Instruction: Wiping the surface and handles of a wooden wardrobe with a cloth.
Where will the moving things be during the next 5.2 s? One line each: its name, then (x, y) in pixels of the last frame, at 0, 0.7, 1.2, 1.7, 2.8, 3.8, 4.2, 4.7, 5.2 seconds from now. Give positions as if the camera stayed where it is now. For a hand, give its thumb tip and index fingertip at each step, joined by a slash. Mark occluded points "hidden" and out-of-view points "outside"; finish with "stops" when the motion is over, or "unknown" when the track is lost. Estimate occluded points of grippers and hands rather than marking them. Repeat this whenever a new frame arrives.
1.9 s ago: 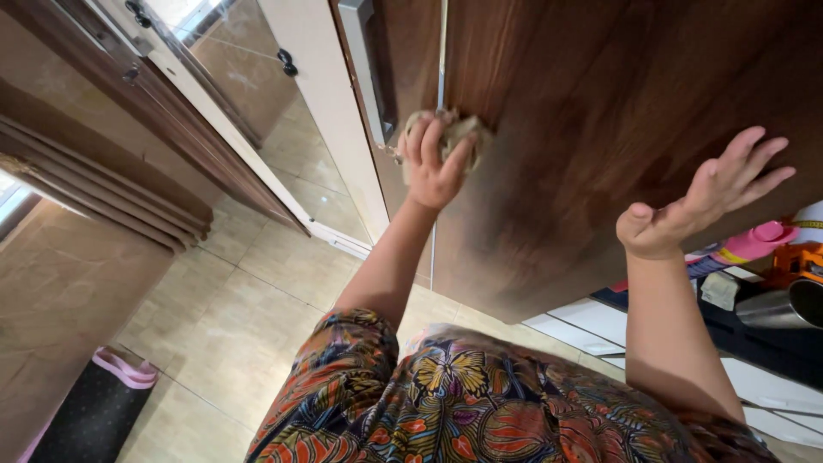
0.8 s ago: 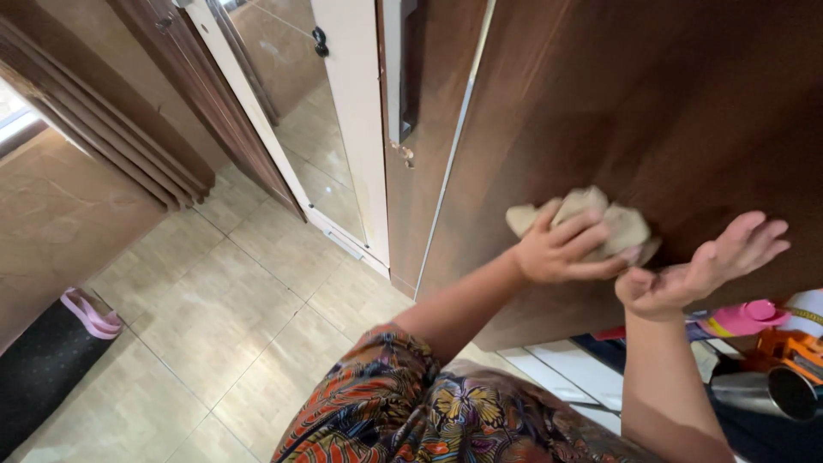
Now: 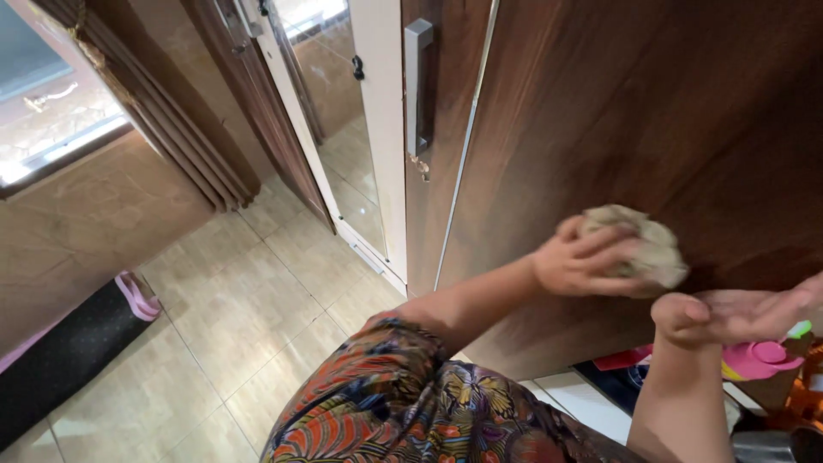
beige cleaning cloth: (633, 247) (680, 253) (775, 88) outside outside outside outside outside hidden
left hand: (621, 268)/(649, 277) (671, 272)/(707, 287) (771, 134)/outside (691, 39)/outside (692, 52)/outside outside outside outside unknown
right hand: (705, 310)/(813, 286) (740, 321)/outside (737, 295)/outside (774, 232)/outside outside outside outside outside outside

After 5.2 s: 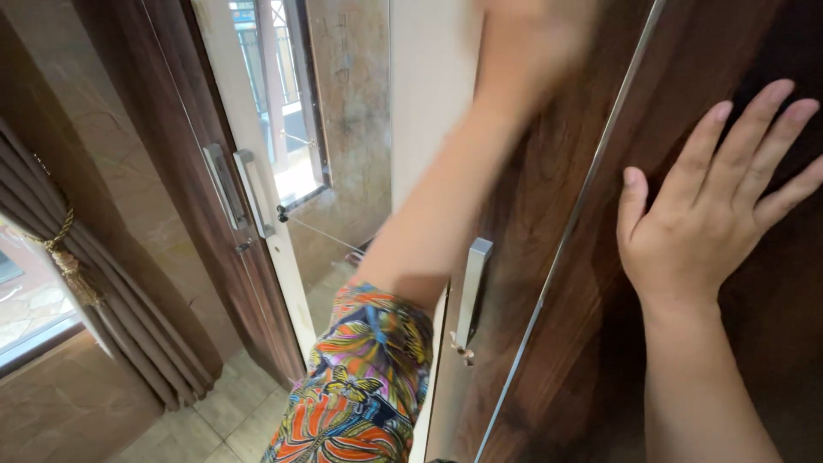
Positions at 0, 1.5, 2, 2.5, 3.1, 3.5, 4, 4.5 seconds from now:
beige cleaning cloth: hidden (787, 159) (732, 169) (814, 178) outside (691, 339) (617, 321) (688, 274)
right hand: (631, 168)/(724, 105) (743, 191)/outside (730, 195)/(754, 156) outside outside (684, 342)/(686, 334) (598, 324)/(612, 313) (678, 283)/(690, 264)

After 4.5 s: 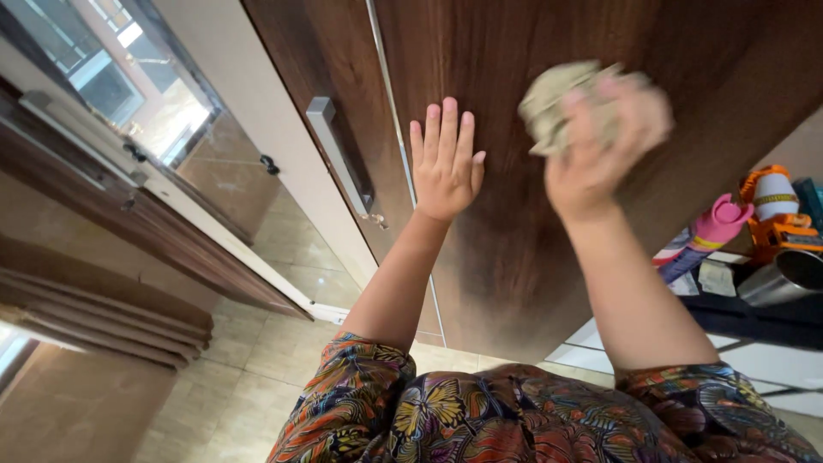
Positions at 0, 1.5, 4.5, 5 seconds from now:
beige cleaning cloth: (575, 107) (598, 83) (421, 160) (470, 225)
left hand: (479, 148)/(467, 110) (505, 177)/(484, 134) (445, 162)/(443, 150) (491, 233)/(500, 226)
right hand: (568, 120)/(574, 95) (577, 111)/(601, 72) unknown

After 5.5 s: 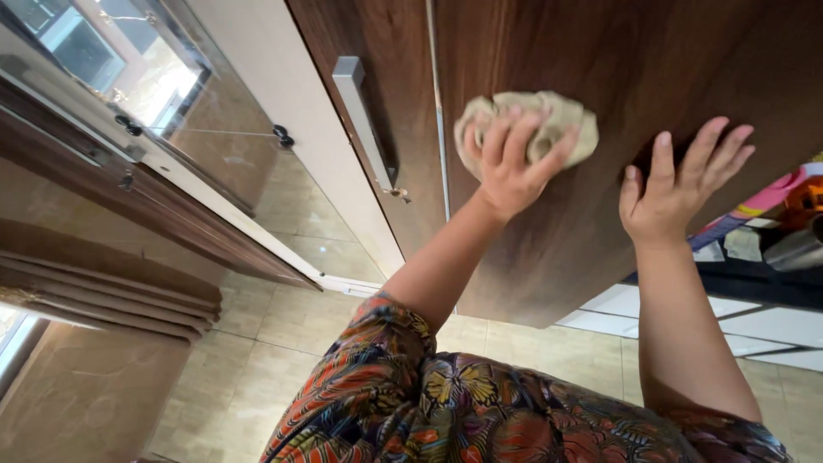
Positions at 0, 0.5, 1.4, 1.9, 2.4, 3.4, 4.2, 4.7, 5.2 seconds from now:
beige cleaning cloth: (530, 130) (524, 155) (540, 169) (561, 130) (555, 199) (484, 185) (460, 195) (439, 153) (416, 175)
left hand: (561, 144)/(579, 133) (561, 165)/(581, 159) (566, 184)/(581, 177) (607, 150)/(627, 130) (608, 231)/(614, 209) (511, 198)/(517, 194) (479, 203)/(484, 196) (461, 151)/(463, 145) (433, 177)/(426, 169)
right hand: (633, 171)/(666, 131) (666, 168)/(699, 128) (655, 194)/(715, 146) (632, 223)/(698, 141) (627, 250)/(690, 164) (585, 219)/(628, 179) (590, 212)/(623, 173) stops

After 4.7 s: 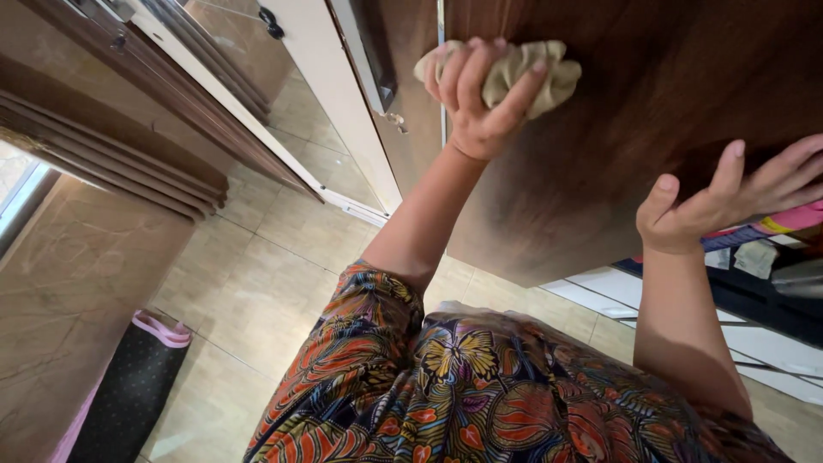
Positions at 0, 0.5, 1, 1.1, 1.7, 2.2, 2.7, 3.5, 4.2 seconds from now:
beige cleaning cloth: (508, 77) (465, 102) (461, 148) (458, 149) (442, 170) (442, 195) (429, 165) (429, 175) (373, 146)
left hand: (535, 80)/(544, 72) (484, 108)/(481, 97) (472, 155)/(450, 136) (468, 156)/(442, 138) (444, 175)/(420, 170) (427, 194)/(430, 205) (435, 161)/(411, 171) (434, 185)/(406, 179) (380, 152)/(361, 151)
right hand: (672, 183)/(736, 142) (671, 179)/(733, 137) (676, 177)/(742, 137) (680, 172)/(751, 133) (667, 166)/(730, 130) (547, 80)/(536, 38) (522, 70)/(505, 29) (484, 58)/(469, 29) (530, 72)/(496, 30)

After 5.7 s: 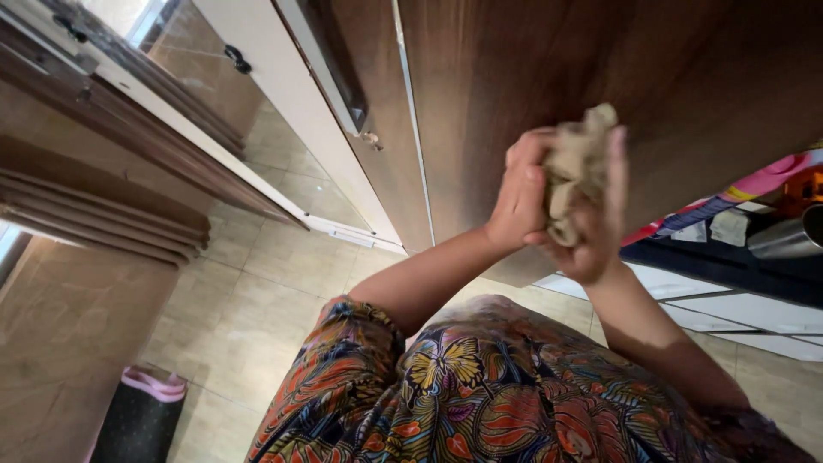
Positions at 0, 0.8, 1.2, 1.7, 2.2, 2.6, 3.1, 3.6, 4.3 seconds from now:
beige cleaning cloth: (575, 170) (661, 123) outside outside (671, 157) outside outside outside outside
left hand: (535, 168)/(553, 138) (560, 48)/outside (564, 52)/outside (568, 62)/outside (546, 50)/outside (549, 51)/outside (525, 1)/outside outside (631, 10)/outside
right hand: (538, 242)/(568, 169) (627, 143)/(649, 128) (636, 58)/(644, 49) outside (643, 174)/(641, 164) outside outside outside outside

